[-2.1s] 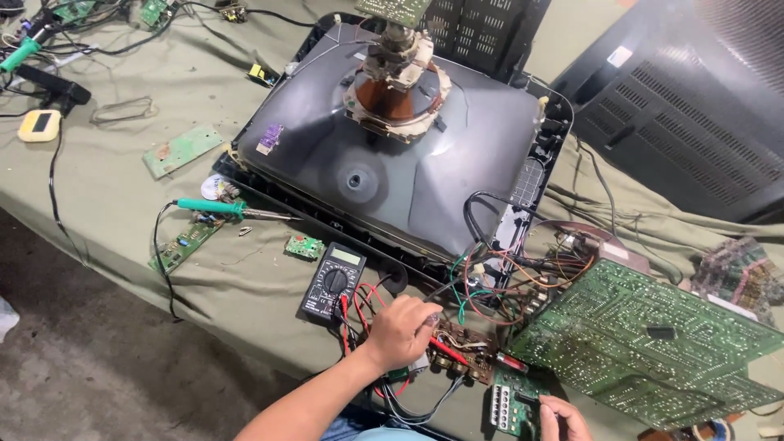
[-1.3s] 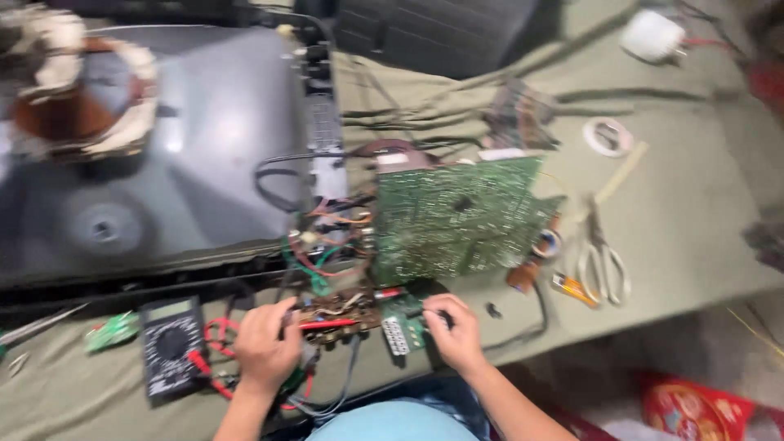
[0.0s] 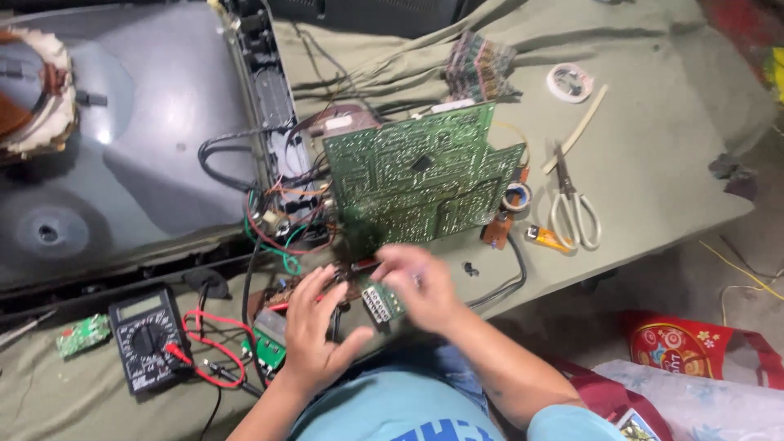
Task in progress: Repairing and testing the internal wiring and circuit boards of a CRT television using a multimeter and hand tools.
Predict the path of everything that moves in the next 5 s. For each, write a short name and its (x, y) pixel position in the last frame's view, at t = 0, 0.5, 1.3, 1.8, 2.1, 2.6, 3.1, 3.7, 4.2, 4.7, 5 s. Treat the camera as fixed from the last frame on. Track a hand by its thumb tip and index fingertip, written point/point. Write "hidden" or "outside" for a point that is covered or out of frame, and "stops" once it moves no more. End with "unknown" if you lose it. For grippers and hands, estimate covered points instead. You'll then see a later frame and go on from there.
small green circuit board with white terminal blocks: (388, 299) (388, 299) (379, 303) (376, 304) (374, 306) (372, 306) (374, 303) (375, 304) (376, 316) stops
left hand: (368, 331)/(346, 287) (388, 325)/(357, 278) (386, 324)/(360, 288) (386, 327)/(361, 288) (385, 328)/(361, 288) (366, 304)/(361, 290) (364, 296)/(367, 294) (365, 296)/(363, 294) (363, 299)/(368, 286) (368, 298)/(368, 291) (367, 297)/(366, 293)
right hand: (389, 277)/(380, 259) (389, 259)/(385, 240) (360, 285)/(360, 253) (355, 284)/(355, 254) (355, 287)/(353, 259) (360, 292)/(350, 268) (356, 300)/(352, 274) (357, 293)/(362, 276) (366, 291)/(363, 280) (367, 289)/(371, 279) (370, 287)/(370, 278)

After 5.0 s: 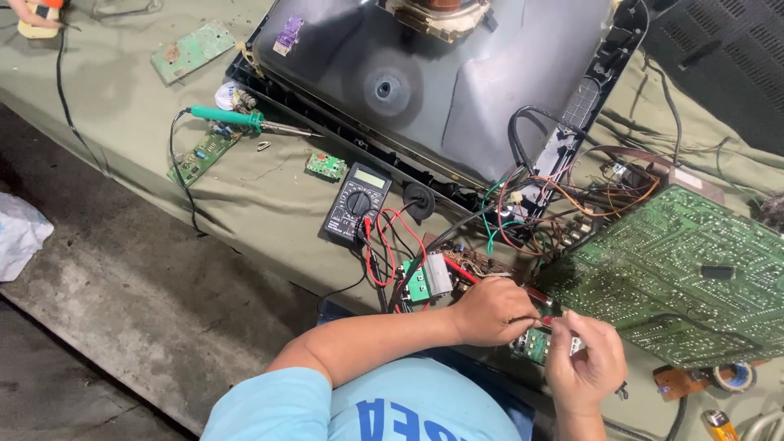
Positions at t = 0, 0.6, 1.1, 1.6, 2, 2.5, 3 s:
left hand: (540, 324)/(538, 318) (543, 324)/(548, 319) (549, 334)/(559, 315) (555, 334)/(554, 325) (554, 339)/(561, 329) (555, 333)/(562, 323) (179, 105)/(183, 93)
right hand: (559, 320)/(569, 315) (549, 323)/(563, 319) (561, 327)/(569, 322) (560, 328)/(573, 325) (561, 334)/(571, 327) (560, 328)/(566, 328) (541, 330)/(569, 328)

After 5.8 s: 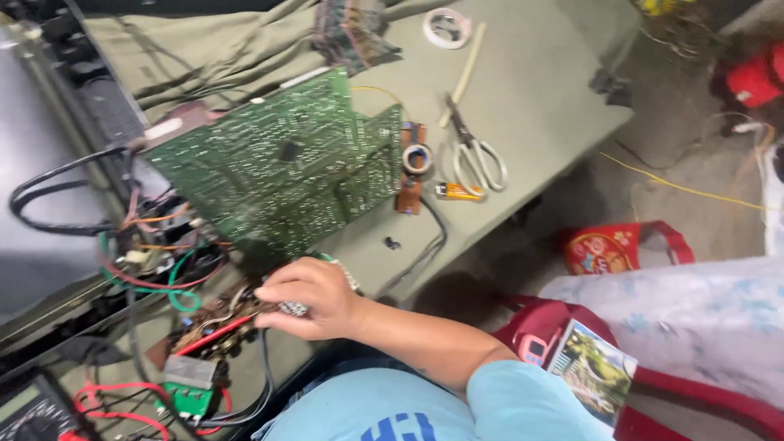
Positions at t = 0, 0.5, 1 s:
right hand: (257, 318)/(257, 296) (276, 321)/(275, 296) (265, 313)/(257, 301)

